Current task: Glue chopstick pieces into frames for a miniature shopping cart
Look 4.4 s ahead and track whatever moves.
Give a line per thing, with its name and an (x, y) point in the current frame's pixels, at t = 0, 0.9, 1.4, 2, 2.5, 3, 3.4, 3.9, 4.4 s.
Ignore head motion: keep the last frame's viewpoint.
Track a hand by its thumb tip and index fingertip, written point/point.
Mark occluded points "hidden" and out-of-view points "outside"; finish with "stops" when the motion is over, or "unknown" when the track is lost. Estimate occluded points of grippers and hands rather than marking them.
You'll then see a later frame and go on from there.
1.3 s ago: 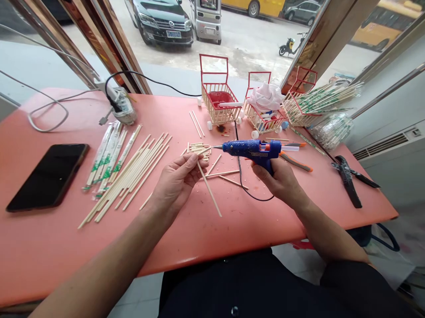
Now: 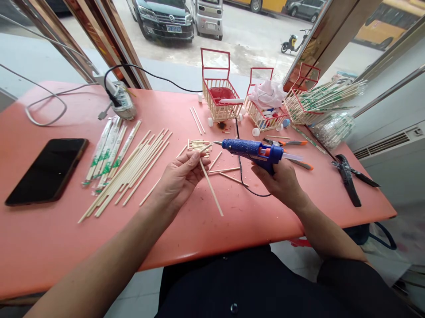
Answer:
blue hot glue gun: (256, 152) (254, 153) (252, 155) (245, 161) (240, 166) (244, 164) (258, 149) stops
left hand: (206, 150)/(203, 155) (206, 149)/(203, 155) (205, 150)/(203, 155) (204, 151)/(203, 156) (205, 151)/(204, 156) (199, 155)/(203, 155) (207, 153)/(204, 157) stops
right hand: (249, 164)/(256, 169) (247, 165)/(256, 172) (248, 167)/(252, 166) (248, 169)/(248, 167) (245, 173)/(243, 165) (248, 170)/(246, 165) (249, 164)/(250, 166) (248, 165)/(246, 163) (249, 165)/(247, 163)

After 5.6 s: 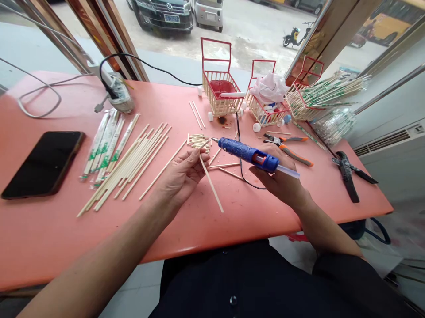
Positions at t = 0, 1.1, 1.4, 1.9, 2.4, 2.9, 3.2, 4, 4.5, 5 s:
blue hot glue gun: (250, 154) (247, 157) (246, 158) (242, 161) (250, 158) (274, 139) (322, 120) (296, 143) (301, 147) (301, 147)
L-shaped chopstick frame: (208, 176) (208, 178) (207, 177) (208, 177) (207, 174) (210, 178) (206, 176) (203, 175) (200, 170) (202, 175)
cut chopstick piece: (222, 165) (222, 165) (222, 165) (222, 165) (222, 165) (222, 165) (222, 165) (222, 165) (216, 167) (245, 154)
left hand: (205, 145)/(203, 150) (197, 150)/(202, 150) (201, 146)/(202, 150) (209, 145)/(204, 152) (204, 141)/(200, 149) (212, 148)/(207, 156) (203, 142)/(200, 149) (201, 142)/(197, 148) (196, 139)/(193, 144) (201, 143)/(196, 148)
right hand: (248, 166)/(248, 160) (248, 167)/(247, 158) (248, 167)/(246, 158) (246, 169)/(243, 161) (250, 168)/(249, 162) (265, 153)/(265, 146) (305, 145)/(306, 122) (301, 151)/(305, 137) (220, 165)/(220, 163) (237, 141)/(244, 144)

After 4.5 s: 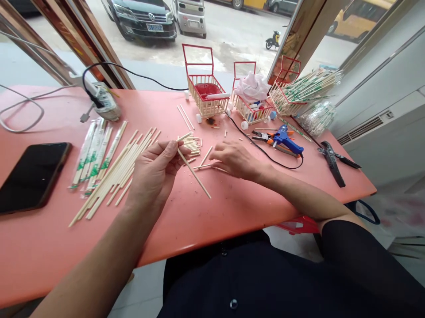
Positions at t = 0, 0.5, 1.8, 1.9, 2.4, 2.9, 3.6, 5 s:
L-shaped chopstick frame: (190, 168) (192, 171) (207, 173) (207, 174) stops
cut chopstick piece: (208, 166) (233, 149) (225, 164) stops
left hand: (183, 138)/(180, 144) (188, 141)/(184, 146) (202, 153)/(198, 157) stops
right hand: (211, 164)/(211, 162) (224, 138)/(232, 141) (217, 162)/(223, 169) (216, 162)/(222, 169) (218, 158)/(222, 166) (220, 157)/(221, 163) (221, 156)/(224, 162) (220, 158)/(225, 165)

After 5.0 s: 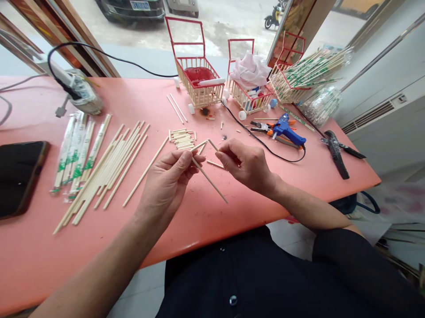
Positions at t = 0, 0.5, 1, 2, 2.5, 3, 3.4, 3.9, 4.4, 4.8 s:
left hand: (198, 150)/(195, 154) (197, 150)/(195, 154) (198, 150)/(196, 154) (199, 150)/(197, 155) (201, 150)/(198, 155) (202, 152)/(199, 150) (203, 154)/(201, 152) (202, 154)/(204, 155) (205, 153)/(205, 156) (207, 146)/(206, 151)
right hand: (215, 153)/(222, 161) (215, 154)/(222, 160) (215, 154)/(222, 161) (216, 155)/(225, 163) (215, 156)/(224, 161) (216, 155)/(225, 163) (214, 157)/(225, 165) (212, 159)/(226, 167) (215, 157)/(230, 168) (216, 152)/(228, 160)

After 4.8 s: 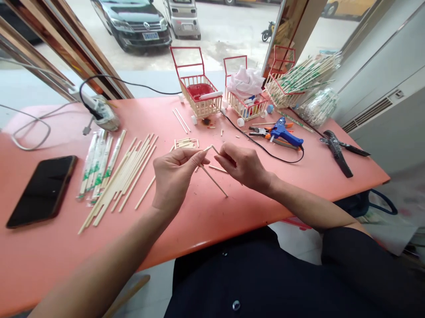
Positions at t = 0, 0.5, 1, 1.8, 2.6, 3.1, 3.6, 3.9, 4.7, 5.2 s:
L-shaped chopstick frame: (209, 175) (218, 161) (220, 163) stops
cut chopstick piece: (226, 164) (233, 149) (232, 152) stops
left hand: (207, 151)/(207, 156) (216, 140)/(216, 146) stops
right hand: (216, 156)/(228, 163) (224, 144)/(233, 152) (224, 145)/(233, 154) (224, 146)/(229, 154) (224, 147)/(220, 149) stops

